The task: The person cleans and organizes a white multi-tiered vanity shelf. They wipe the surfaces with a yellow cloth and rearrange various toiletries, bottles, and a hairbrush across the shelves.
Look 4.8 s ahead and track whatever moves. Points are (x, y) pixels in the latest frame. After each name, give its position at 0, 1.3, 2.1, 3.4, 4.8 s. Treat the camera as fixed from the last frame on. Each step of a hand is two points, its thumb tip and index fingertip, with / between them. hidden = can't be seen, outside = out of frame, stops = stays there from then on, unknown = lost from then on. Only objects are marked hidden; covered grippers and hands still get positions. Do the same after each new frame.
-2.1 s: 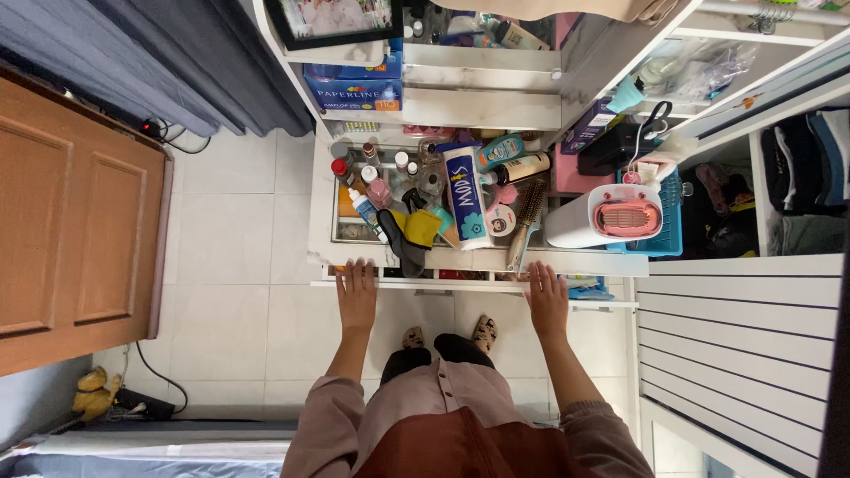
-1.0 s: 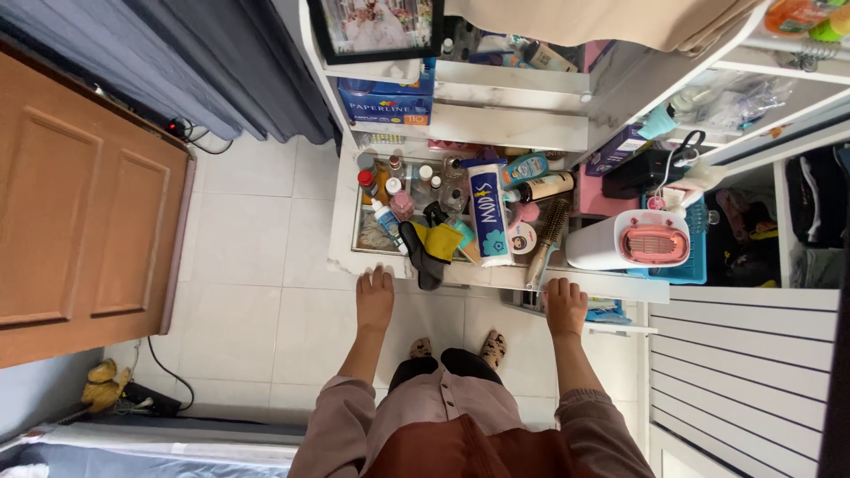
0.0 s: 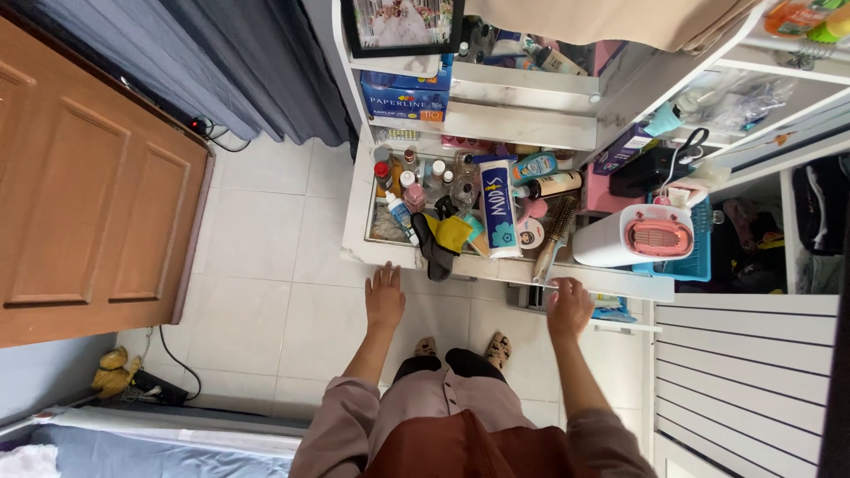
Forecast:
yellow and grey cloth: (444, 239) (430, 282) (501, 288) (547, 264) (546, 253)
blue and white cotton pad pack: (498, 204) (498, 204) (498, 204) (508, 240) (537, 262)
left hand: (401, 294)/(396, 267) (417, 286)/(420, 276) (490, 281)/(477, 271) (501, 267)/(487, 228) (513, 259)/(526, 245)
right hand: (554, 294)/(558, 283) (461, 315)/(451, 307) (498, 296)/(500, 279) (554, 284)/(555, 254) (548, 272)/(554, 249)

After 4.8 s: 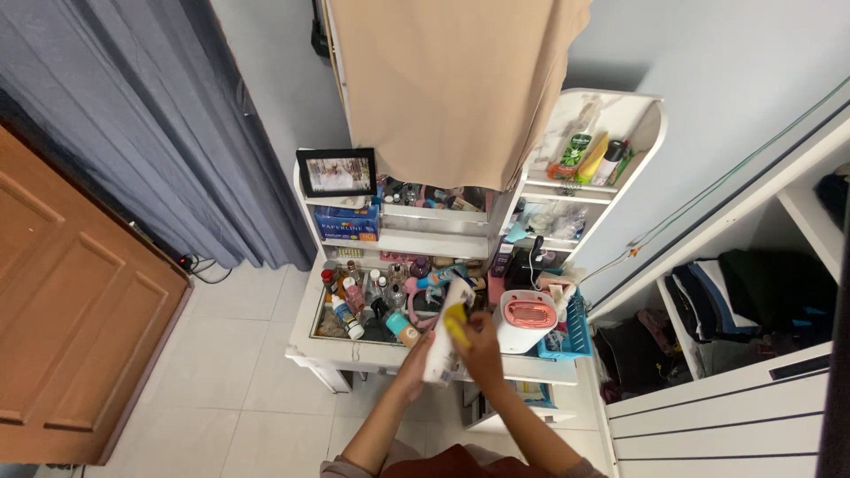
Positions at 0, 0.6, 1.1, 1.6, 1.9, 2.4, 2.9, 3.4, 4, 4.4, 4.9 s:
yellow and grey cloth: (457, 327) (489, 306) (494, 295) (452, 295) (460, 252) (450, 244) (436, 259) (425, 231) (448, 219) (424, 271) (433, 275)
blue and white cotton pad pack: (448, 332) (465, 334) (464, 329) (447, 289) (443, 282) (427, 278) (416, 292) (422, 283) (439, 282) (439, 264) (422, 261)
left hand: (431, 332)/(445, 323) (448, 335)/(454, 324) (446, 331)/(456, 321) (428, 301)/(433, 291) (427, 291)/(437, 285) (420, 289)/(425, 273) (420, 304)/(423, 292) (416, 287)/(421, 279) (431, 288)/(434, 272) (418, 273)/(438, 276) (409, 264)/(420, 263)
right hand: (453, 337)/(456, 317) (482, 317)/(484, 298) (480, 316)/(481, 295) (446, 329)/(445, 302) (460, 276)/(463, 257) (447, 267)/(460, 244) (427, 276)/(443, 261) (435, 263)/(440, 249) (450, 254)/(451, 234) (427, 307)/(426, 288) (436, 316)/(428, 305)

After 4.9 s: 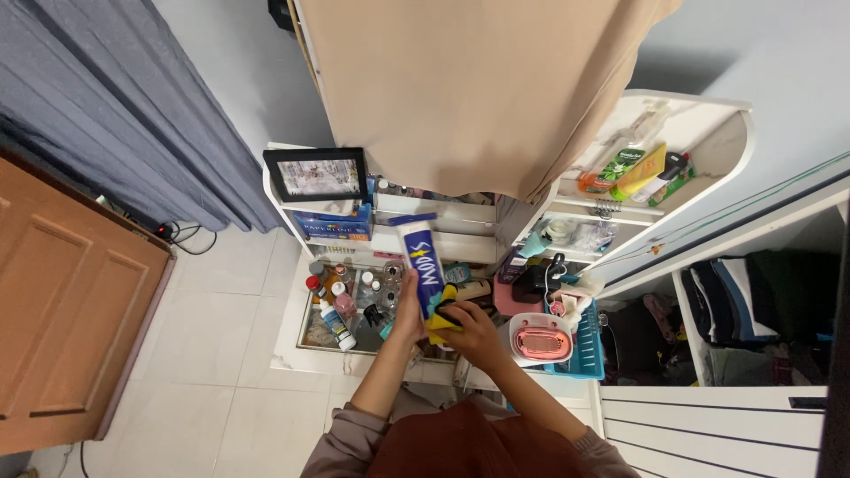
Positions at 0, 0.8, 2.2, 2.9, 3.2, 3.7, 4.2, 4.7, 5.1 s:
blue and white cotton pad pack: (426, 272) (437, 286) (660, 122) (605, 129) (602, 129) (605, 129) (596, 136) stops
left hand: (411, 271)/(423, 266) (425, 294)/(428, 282) (454, 288)/(461, 273) (449, 291)/(455, 275) (449, 292)/(453, 277) (444, 296)/(446, 278) (378, 294)/(378, 281) (366, 321)/(366, 310) (381, 324)/(383, 314)
right hand: (443, 338)/(434, 329) (457, 309)/(458, 292) (598, 157)/(664, 137) (565, 167)/(619, 140) (566, 174)/(613, 147) (564, 177)/(601, 156) (469, 258)/(472, 243) (443, 301)/(446, 292) (469, 317)/(473, 313)

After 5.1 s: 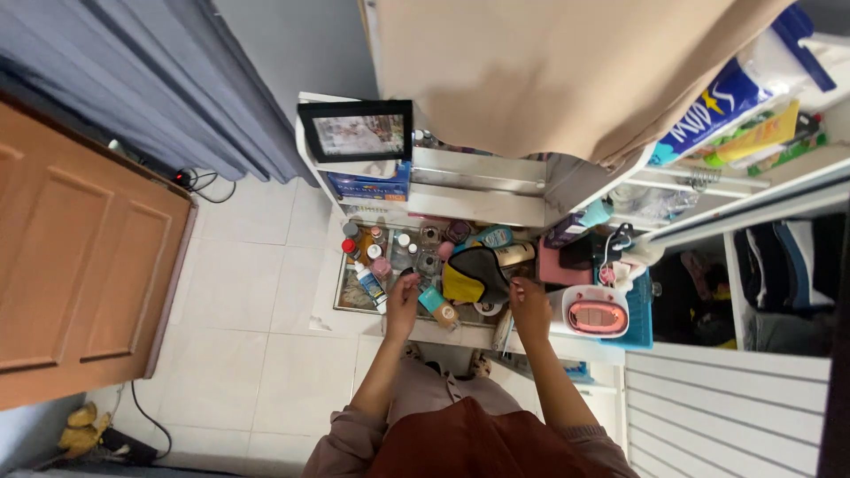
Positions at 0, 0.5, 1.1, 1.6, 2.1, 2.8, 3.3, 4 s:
round hairbrush: (505, 325) (513, 292) (516, 288) (558, 259) (649, 250) (834, 86) (766, 93) (759, 78)
left hand: (416, 288)/(418, 277) (443, 290)/(447, 280) (462, 299)/(467, 292) (520, 308)/(521, 288) (581, 288)/(592, 262) (581, 252)/(589, 223) (577, 250)/(587, 222) (573, 261)/(582, 234)
right hand: (512, 285)/(515, 280) (486, 316)/(504, 326) (490, 315)/(509, 318) (521, 294)/(535, 285) (609, 269)/(610, 262) (748, 116)/(752, 108) (702, 126)/(708, 123) (704, 117)/(724, 112)

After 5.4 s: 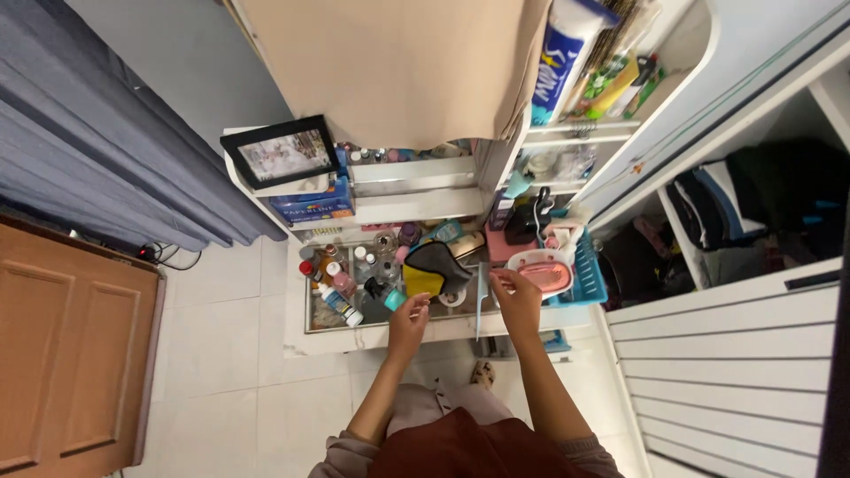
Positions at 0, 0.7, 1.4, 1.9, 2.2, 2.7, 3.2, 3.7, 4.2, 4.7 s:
light blue tail comb: (479, 295) (482, 290) (473, 306) (464, 306) (497, 322) (495, 236) (551, 210) (619, 121) (620, 50) (615, 27)
left hand: (426, 307)/(428, 296) (394, 349)/(397, 337) (408, 344)/(413, 332) (454, 314)/(454, 306) (455, 296)/(455, 288) (506, 266)/(498, 273) (535, 238)/(536, 233) (530, 219)/(528, 197) (499, 234)/(496, 216) (497, 237)/(496, 222)
right hand: (493, 276)/(496, 271) (479, 317)/(483, 315) (475, 328)/(481, 330) (479, 332)/(480, 334) (523, 348)/(530, 350) (511, 284)/(512, 283) (556, 229)/(555, 216) (620, 128)/(614, 127) (623, 56)/(624, 50) (608, 41)/(617, 29)

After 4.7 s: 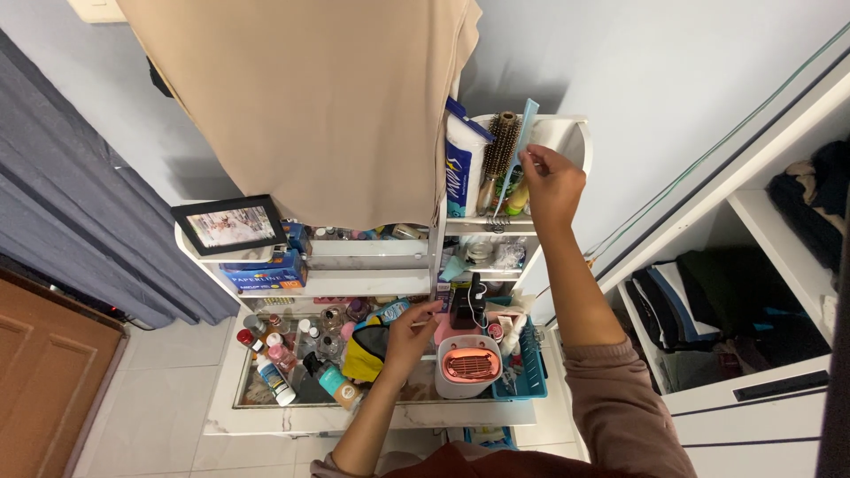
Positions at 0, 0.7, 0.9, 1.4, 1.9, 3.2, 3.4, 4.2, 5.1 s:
light blue tail comb: (521, 146) (519, 149) (512, 167) stops
small white bottle with blue label: (274, 380) (274, 380) (274, 380) (274, 380) (274, 380) (279, 376) (284, 377) (293, 355) (305, 372)
left hand: (439, 318)/(440, 303) (436, 321)/(438, 306) (431, 322)/(433, 305) (362, 338)/(360, 324) (308, 351)/(308, 338) (258, 370)/(263, 362) (257, 373)/(260, 365) (321, 373)/(317, 360) (329, 383)/(318, 363)
right hand: (524, 155)/(531, 146) (527, 156)/(539, 145) (527, 180)/(536, 170) (430, 284)/(432, 274) (368, 340)/(370, 330) (290, 405)/(306, 380) (299, 403)/(314, 386) (311, 397)/(316, 388) (385, 352)/(385, 341)

